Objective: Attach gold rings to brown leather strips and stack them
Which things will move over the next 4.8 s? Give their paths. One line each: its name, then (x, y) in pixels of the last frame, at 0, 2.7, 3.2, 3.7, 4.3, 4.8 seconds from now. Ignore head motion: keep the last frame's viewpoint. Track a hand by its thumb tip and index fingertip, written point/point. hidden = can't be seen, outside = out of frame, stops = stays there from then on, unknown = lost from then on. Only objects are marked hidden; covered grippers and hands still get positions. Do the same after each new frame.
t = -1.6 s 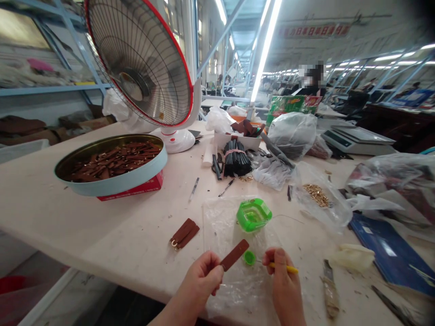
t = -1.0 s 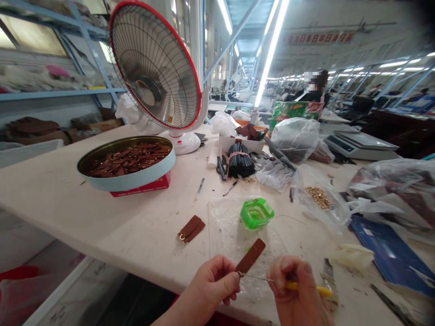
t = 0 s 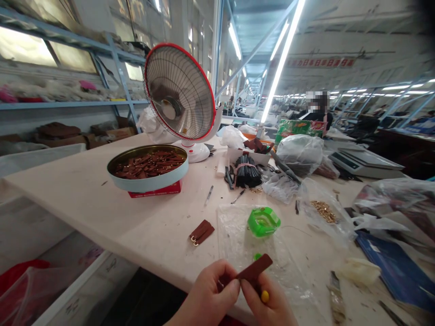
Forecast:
yellow-handled awl: (264, 295) hidden hidden (269, 294) (270, 282) (266, 296)
brown leather strip with gold ring: (255, 269) (206, 235) stops
brown leather strip with gold ring: hidden hidden (270, 268) (273, 280) (263, 269) (267, 277)
left hand: (238, 282)/(237, 287) (240, 282)/(239, 279) (240, 288)/(238, 294) (244, 281)/(244, 296) (242, 305)/(252, 323) (250, 299)/(236, 291)

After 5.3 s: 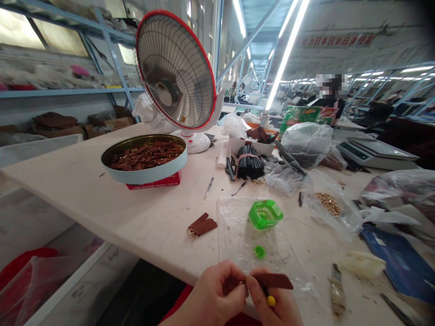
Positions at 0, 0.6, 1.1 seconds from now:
yellow-handled awl: (271, 301) (294, 249) (312, 267)
brown leather strip with gold ring: (272, 281) (249, 240) (253, 242)
left hand: (248, 290)/(245, 289) (238, 253)/(237, 254) (243, 256)/(240, 257)
right hand: (248, 276)/(245, 286) (293, 235)/(279, 239) (311, 248)/(293, 252)

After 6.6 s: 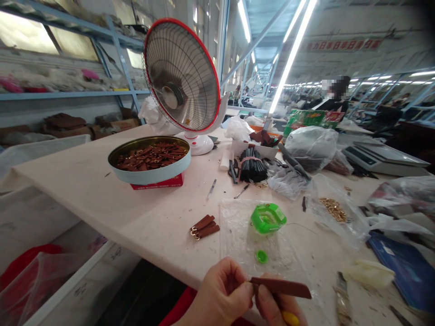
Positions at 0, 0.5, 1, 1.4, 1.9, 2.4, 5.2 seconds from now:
yellow-handled awl: hidden hidden (279, 307) (278, 273) (293, 259) (320, 284) hidden
brown leather strip with gold ring: (282, 287) (274, 270) (274, 275) (259, 251) (255, 242) (267, 254) hidden
left hand: (261, 286)/(244, 286) (264, 295)/(246, 291) (259, 285)/(249, 286) (248, 265)/(244, 266) (245, 253)/(241, 256) (259, 271)/(250, 275) (224, 252)/(234, 254)

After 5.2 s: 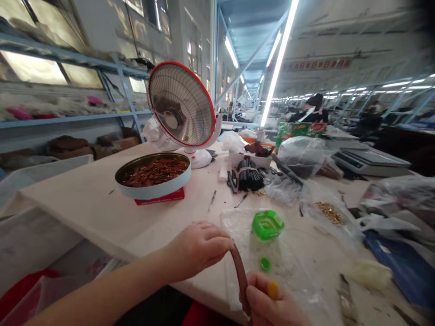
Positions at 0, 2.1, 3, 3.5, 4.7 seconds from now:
yellow-handled awl: hidden hidden (293, 262) (316, 283) hidden
brown leather strip with gold ring: (241, 274) (272, 270) (254, 247) (268, 260) (209, 230)
left hand: (227, 251)/(236, 253) (254, 285)/(250, 289) (248, 255)/(243, 262) (261, 272)/(254, 281) (204, 243)/(205, 246)

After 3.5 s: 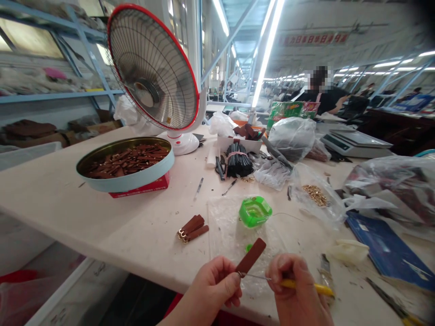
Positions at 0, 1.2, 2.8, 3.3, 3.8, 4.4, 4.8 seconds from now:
yellow-handled awl: (303, 286) hidden hidden (259, 289) (259, 288) (259, 286) hidden
brown leather strip with gold ring: (251, 257) (190, 224) hidden hidden hidden hidden hidden
brown leather strip with gold ring: hidden hidden (257, 264) (259, 268) (253, 263) (245, 263) (253, 275)
left hand: (243, 273)/(236, 280) (184, 239)/(186, 241) (224, 283)/(219, 281) (233, 283)/(227, 296) (230, 284)/(226, 292) (235, 304)/(227, 294) (239, 301)/(224, 296)

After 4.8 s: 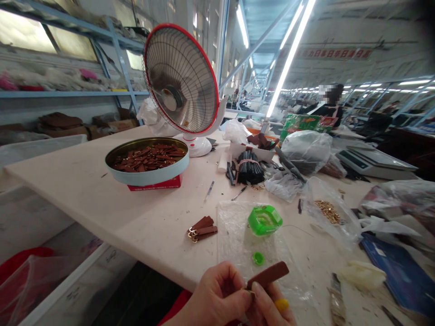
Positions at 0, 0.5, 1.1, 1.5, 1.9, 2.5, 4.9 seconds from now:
yellow-handled awl: hidden hidden (288, 259) (317, 280) (319, 300) (275, 301) (278, 300)
brown leather strip with gold ring: (268, 275) (264, 267) (249, 240) (264, 252) (273, 270) (262, 273) hidden
left hand: (255, 296)/(239, 291) (245, 278)/(246, 283) (240, 251)/(239, 255) (257, 263)/(251, 269) (258, 281)/(255, 284) (244, 284)/(242, 285) (242, 281)/(239, 271)

